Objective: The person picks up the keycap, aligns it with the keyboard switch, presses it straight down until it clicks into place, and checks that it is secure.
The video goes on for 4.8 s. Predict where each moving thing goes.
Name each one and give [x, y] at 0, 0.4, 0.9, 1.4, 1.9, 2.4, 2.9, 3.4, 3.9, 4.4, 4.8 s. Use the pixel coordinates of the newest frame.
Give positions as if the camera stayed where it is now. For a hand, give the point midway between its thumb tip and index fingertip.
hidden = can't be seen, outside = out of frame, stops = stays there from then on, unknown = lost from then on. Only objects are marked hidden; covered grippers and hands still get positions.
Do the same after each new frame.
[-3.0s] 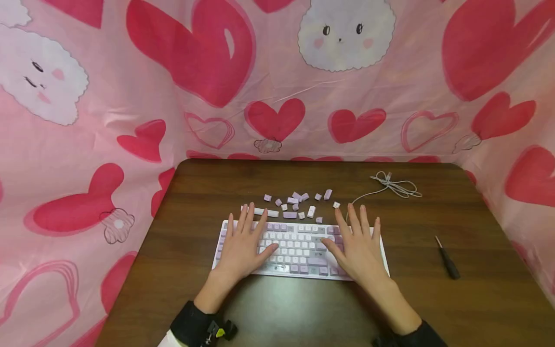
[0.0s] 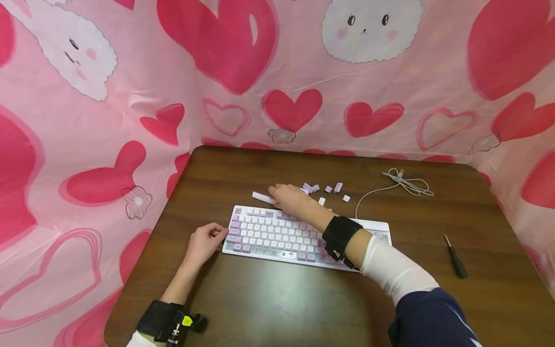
long white spacebar keycap: [266, 199] [266, 199] [268, 197] [274, 196] [286, 206] [288, 217] [284, 227] [276, 233] [273, 236] [271, 236] [269, 241]
left hand: [225, 235] [224, 235] [225, 236] [224, 236] [225, 236] [225, 235] [224, 226] [261, 237] [261, 240] [257, 239] [257, 245]
right hand: [273, 202] [274, 199] [278, 200] [288, 201] [303, 214] [306, 225] [304, 236] [297, 240] [293, 243] [292, 241] [292, 247]

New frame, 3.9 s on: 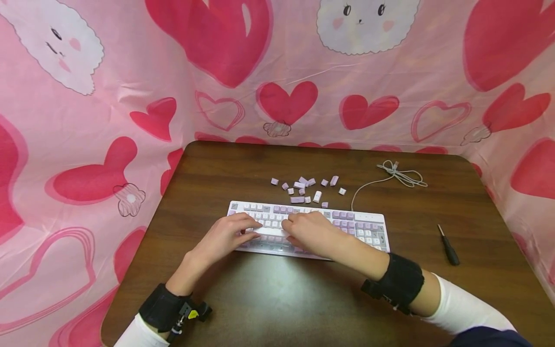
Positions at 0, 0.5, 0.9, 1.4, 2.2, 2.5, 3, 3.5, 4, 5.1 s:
long white spacebar keycap: [271, 231] [269, 231] [267, 236] [267, 244] stops
left hand: [258, 236] [255, 235] [254, 240] [254, 247] stops
right hand: [290, 237] [290, 235] [289, 241] [288, 247] stops

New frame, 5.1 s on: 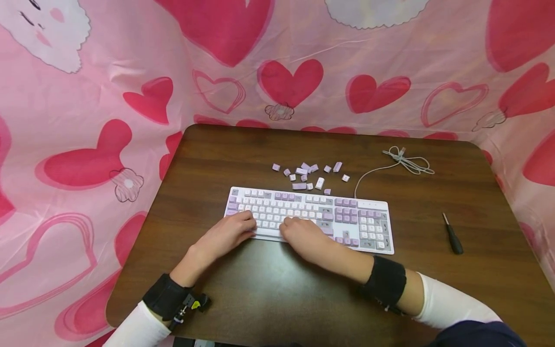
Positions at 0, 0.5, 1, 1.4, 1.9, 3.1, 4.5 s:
left hand: [256, 237] [254, 238] [254, 235] [254, 237] [251, 236] [230, 185] [232, 189]
right hand: [287, 236] [284, 236] [287, 232] [287, 232] [285, 233] [340, 198] [352, 183]

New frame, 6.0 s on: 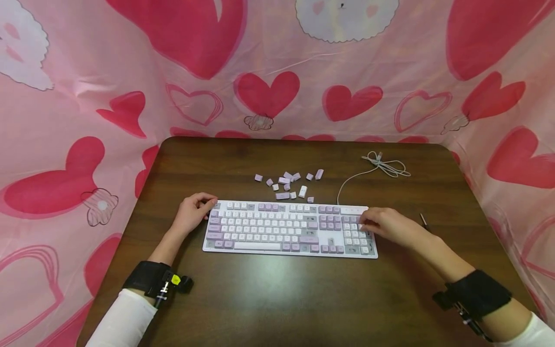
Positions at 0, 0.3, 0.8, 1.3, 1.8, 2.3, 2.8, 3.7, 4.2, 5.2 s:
right hand: [363, 229] [362, 229] [363, 229] [362, 230] [362, 230] [360, 231] [361, 230] [361, 229] [362, 231] [343, 192]

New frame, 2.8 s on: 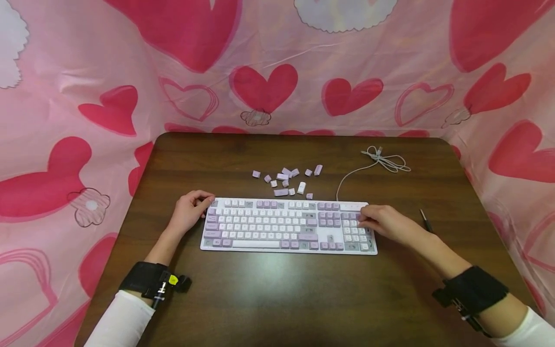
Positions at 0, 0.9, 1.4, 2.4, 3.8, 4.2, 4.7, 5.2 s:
small lilac keycap: [309, 172] [309, 172] [309, 172] [309, 172] [308, 176] [314, 183] [323, 193] [328, 199]
right hand: [361, 227] [362, 226] [362, 228] [343, 189] [309, 179] [314, 186] [323, 195] [330, 203]

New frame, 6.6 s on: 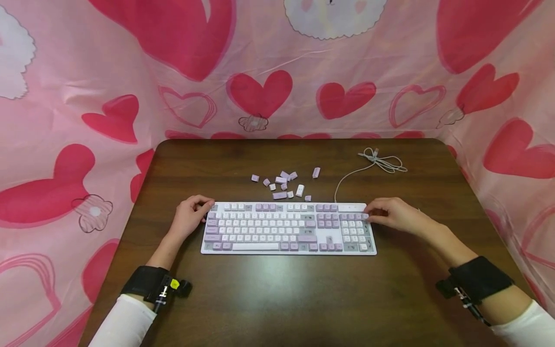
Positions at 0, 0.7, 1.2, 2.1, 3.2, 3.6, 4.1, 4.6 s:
oblong lilac keycap: [317, 173] [317, 173] [317, 173] [317, 173] [317, 173] [316, 175] [318, 179] [329, 185]
right hand: [368, 219] [366, 220] [366, 222] [366, 220] [324, 174] [315, 174] [321, 180] [330, 186]

